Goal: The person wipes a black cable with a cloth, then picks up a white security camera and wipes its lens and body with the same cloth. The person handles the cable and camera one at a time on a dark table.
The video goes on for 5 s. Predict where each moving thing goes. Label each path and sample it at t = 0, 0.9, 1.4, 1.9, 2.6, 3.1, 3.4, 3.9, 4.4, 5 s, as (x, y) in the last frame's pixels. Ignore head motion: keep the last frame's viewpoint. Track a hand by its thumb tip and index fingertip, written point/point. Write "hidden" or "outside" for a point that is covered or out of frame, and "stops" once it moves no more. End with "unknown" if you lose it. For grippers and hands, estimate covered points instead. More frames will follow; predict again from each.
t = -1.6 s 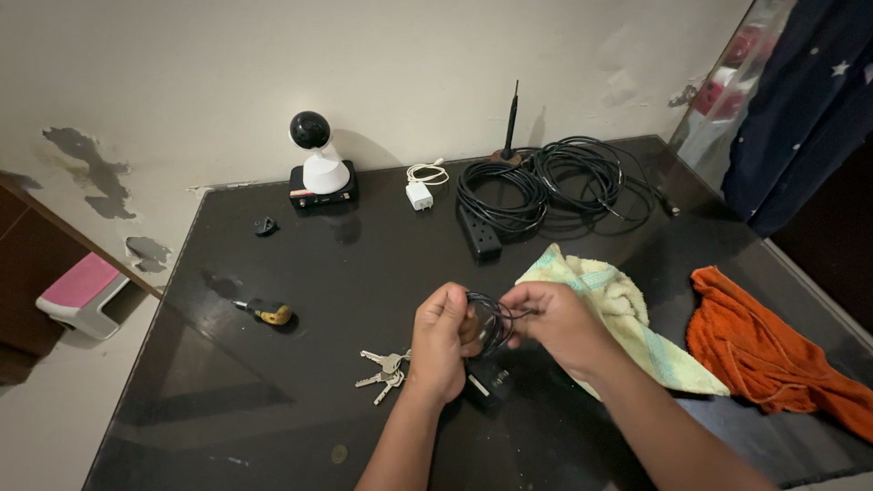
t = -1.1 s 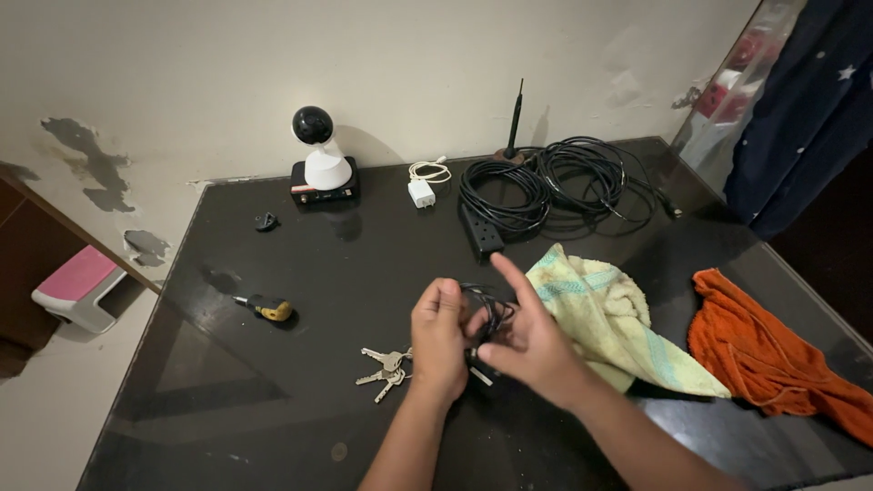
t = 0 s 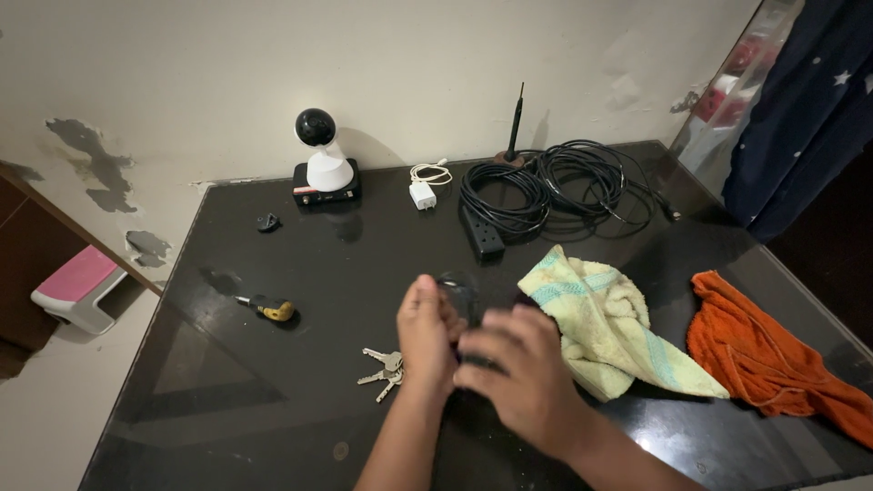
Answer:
black power adapter with coiled cable: (460, 314) (456, 307) (476, 238) (434, 154) (425, 159) (418, 162) stops
white security camera with black dome: (323, 150) (323, 150) (323, 150) (323, 150) (323, 150) (319, 149) (328, 155) (419, 244) (452, 291) (471, 289)
yellow cloth with teal stripes: (602, 319) (602, 319) (602, 319) (602, 319) (602, 319) (602, 319) (602, 319) (602, 319) (602, 319) (576, 301)
left hand: (423, 276)/(440, 300) (404, 276)/(429, 291) (442, 275)/(433, 260) (483, 288)/(476, 275) (482, 288)/(474, 278) (487, 303)/(481, 283) (488, 299)/(481, 285) (420, 270)/(367, 255) (470, 288)/(424, 249) (450, 274)/(458, 248)
right hand: (473, 375)/(466, 372) (458, 345)/(455, 311) (467, 231)/(462, 226) (436, 158)/(445, 168) (376, 150)/(382, 133) (308, 155)/(321, 147) (320, 153)/(329, 151) (418, 247)/(411, 231) (533, 287)/(540, 265) (664, 240)/(610, 233)

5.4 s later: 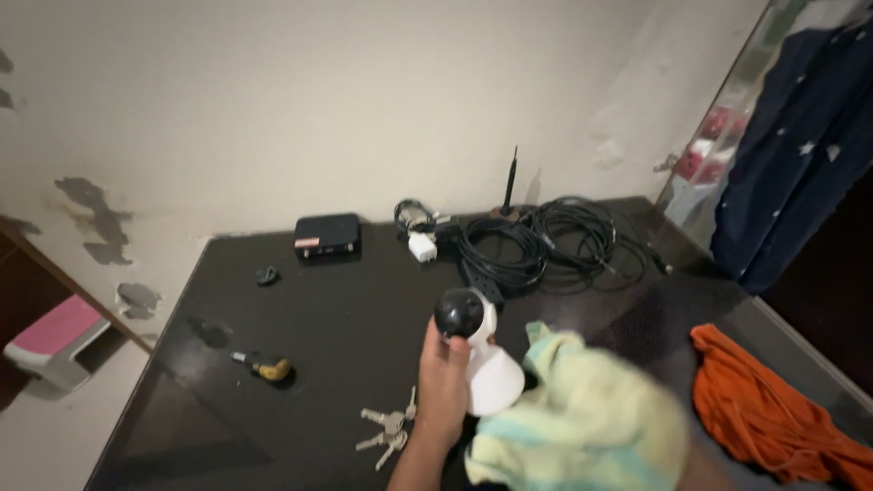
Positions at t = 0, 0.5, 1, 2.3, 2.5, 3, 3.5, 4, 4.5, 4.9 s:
white security camera with black dome: (476, 349) (465, 342) (492, 359) (496, 359) (453, 348) (473, 356) (499, 373) (497, 373) (500, 357) (477, 343)
yellow cloth with teal stripes: (584, 416) (514, 368) (530, 356) (533, 376) (517, 369) (515, 384) (529, 403) (529, 402) (529, 387) (508, 367)
left hand: (458, 336)/(460, 309) (494, 349)/(480, 306) (493, 373)/(473, 327) (490, 376)/(480, 329) (485, 371)/(483, 328) (482, 365)/(485, 319) (483, 361)/(490, 319) (485, 371)/(461, 316) (500, 384)/(463, 317) (524, 376)/(456, 305)
right hand: (652, 345)/(603, 325) (557, 363)/(547, 315) (517, 339)/(522, 307) (514, 340)/(521, 321) (514, 350)/(505, 321) (509, 352)/(497, 333) (521, 345)/(506, 333) (533, 329)/(501, 334) (553, 331)/(533, 319) (488, 378)/(493, 335)

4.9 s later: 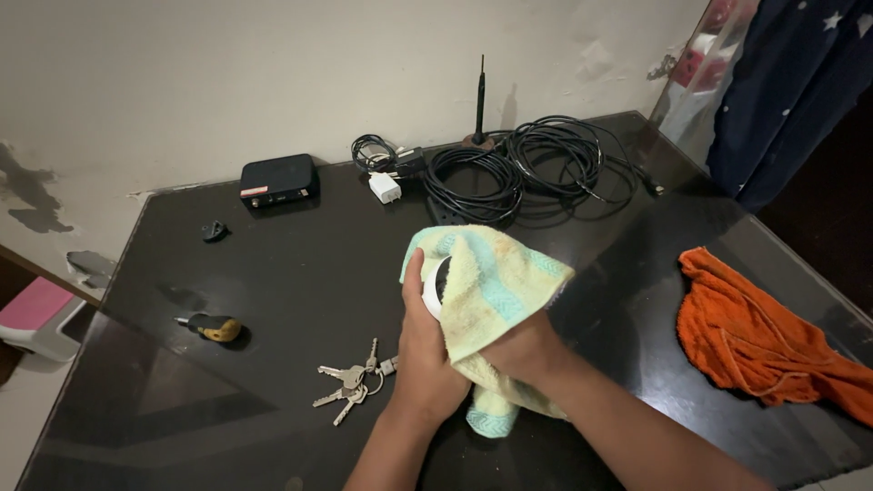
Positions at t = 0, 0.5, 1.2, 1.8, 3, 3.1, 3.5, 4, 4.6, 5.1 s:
white security camera with black dome: (436, 291) (441, 312) (440, 314) (442, 316) (463, 336) (462, 333) (465, 342) (465, 339) hidden hidden
yellow cloth with teal stripes: (491, 307) (483, 299) (481, 298) (477, 303) (506, 319) (506, 319) (512, 329) (513, 331) (472, 312) (481, 309)
left hand: (495, 323)/(413, 248) (428, 314)/(410, 250) (435, 308)/(405, 252) (419, 301)/(418, 255) (422, 312)/(442, 266) (428, 311)/(443, 267) (430, 331)/(447, 273) (431, 323)/(440, 269) (474, 326)/(420, 255) (471, 329)/(444, 265)
right hand: (457, 325)/(461, 279) (449, 318)/(455, 266) (453, 316)/(450, 279) (445, 321)/(445, 280) (494, 268)/(478, 270) (494, 268)/(478, 271) (502, 267)/(480, 268) (506, 266)/(482, 267) (448, 326)/(456, 265) (464, 309)/(465, 269)

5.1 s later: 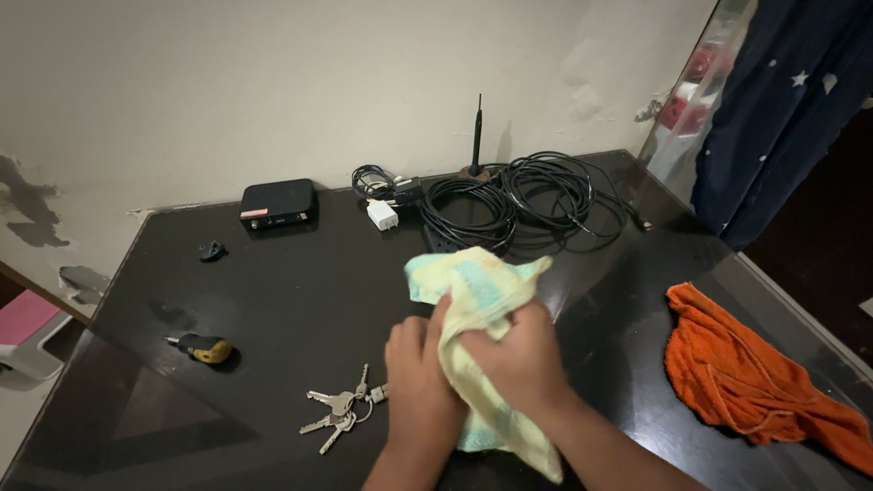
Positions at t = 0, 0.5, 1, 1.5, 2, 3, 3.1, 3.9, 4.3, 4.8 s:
white security camera with black dome: hidden (453, 338) (452, 341) (449, 337) (457, 344) (469, 371) (469, 369) (436, 343) (435, 344) (440, 349)
yellow cloth with teal stripes: (477, 334) (487, 332) (492, 353) (496, 363) (512, 368) (540, 377) (539, 377) (505, 379) (498, 391) (504, 393)
left hand: (467, 354)/(442, 290) (447, 352)/(439, 286) (471, 351)/(433, 295) (480, 349)/(433, 295) (491, 354)/(446, 298) (480, 372)/(455, 301) (475, 368)/(454, 298) (460, 340)/(417, 284) (438, 330)/(416, 285) (449, 338)/(417, 287)
right hand: (460, 334)/(462, 295) (496, 313)/(483, 286) (492, 311)/(485, 299) (489, 293)/(474, 298) (489, 282)/(473, 296) (486, 311)/(469, 302) (482, 314)/(463, 297) (468, 328)/(463, 318) (445, 344)/(443, 301) (448, 356)/(441, 306)

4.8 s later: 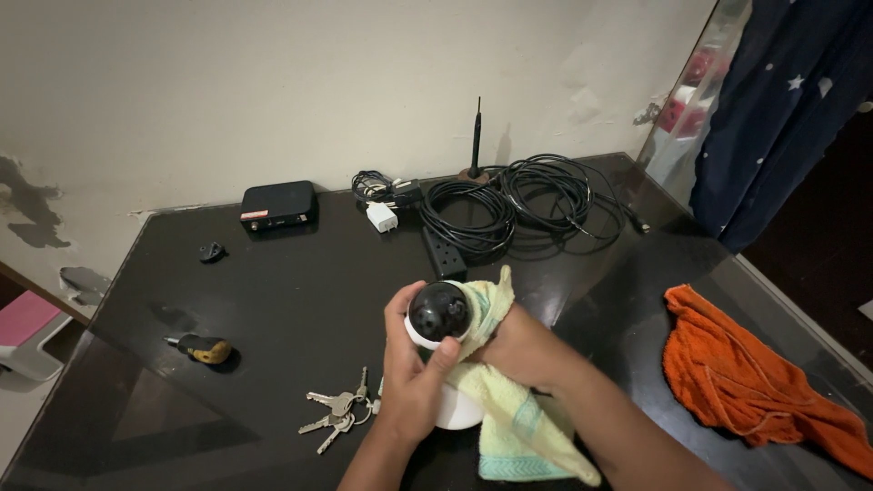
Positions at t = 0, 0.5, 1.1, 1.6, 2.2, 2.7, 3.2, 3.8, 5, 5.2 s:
white security camera with black dome: (445, 345) (449, 346) (438, 329) (465, 346) (469, 328) (450, 329) (448, 325) (388, 316) (422, 307) (419, 308)
yellow cloth with teal stripes: (507, 390) (503, 393) (508, 367) (524, 364) (515, 363) (510, 400) (510, 399) (487, 344) (484, 371) (468, 401)
left hand: (454, 335)/(422, 285) (461, 338)/(431, 286) (421, 311)/(405, 268) (447, 329)/(431, 273) (461, 334)/(434, 274) (463, 342)/(398, 278) (469, 342)/(407, 275) (368, 318)/(337, 269) (446, 335)/(413, 282) (423, 332)/(405, 283)
right hand: (452, 353)/(446, 304) (452, 358)/(443, 314) (466, 323)/(465, 295) (500, 291)/(482, 300) (509, 276)/(487, 283) (460, 322)/(457, 329) (466, 325)/(455, 323) (510, 280)/(490, 282) (472, 299)/(463, 296) (446, 333)/(436, 323)

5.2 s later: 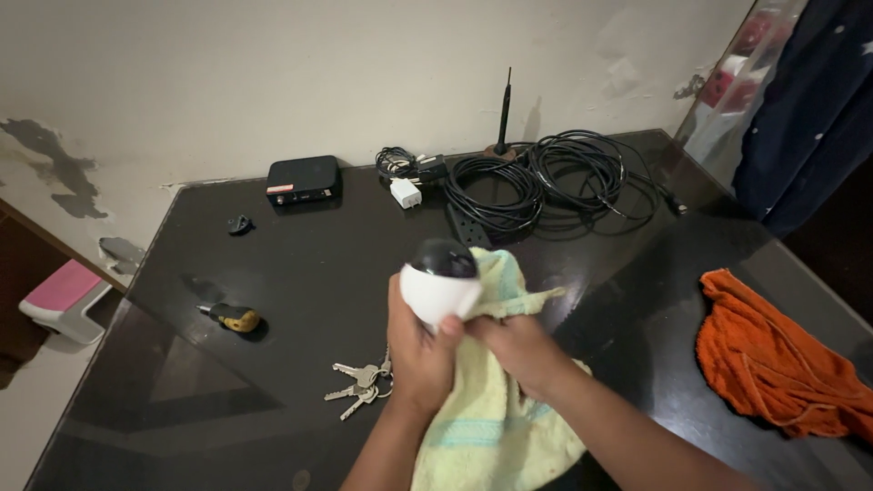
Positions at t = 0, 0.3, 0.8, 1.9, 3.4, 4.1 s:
white security camera with black dome: (442, 289) (462, 306) (476, 287) (488, 356) (440, 316) (446, 324)
yellow cloth with teal stripes: (488, 385) (503, 376) (505, 369) (524, 392) (498, 373) (504, 371)
left hand: (446, 313)/(427, 263) (474, 349)/(455, 277) (484, 332)/(458, 269) (503, 334)/(464, 261) (485, 314)/(461, 296) (481, 325)/(451, 299)
right hand: (468, 316)/(456, 305) (484, 296)/(473, 295) (497, 287)/(489, 282) (488, 294)/(476, 286) (492, 290)/(492, 317) (491, 287)/(473, 302)

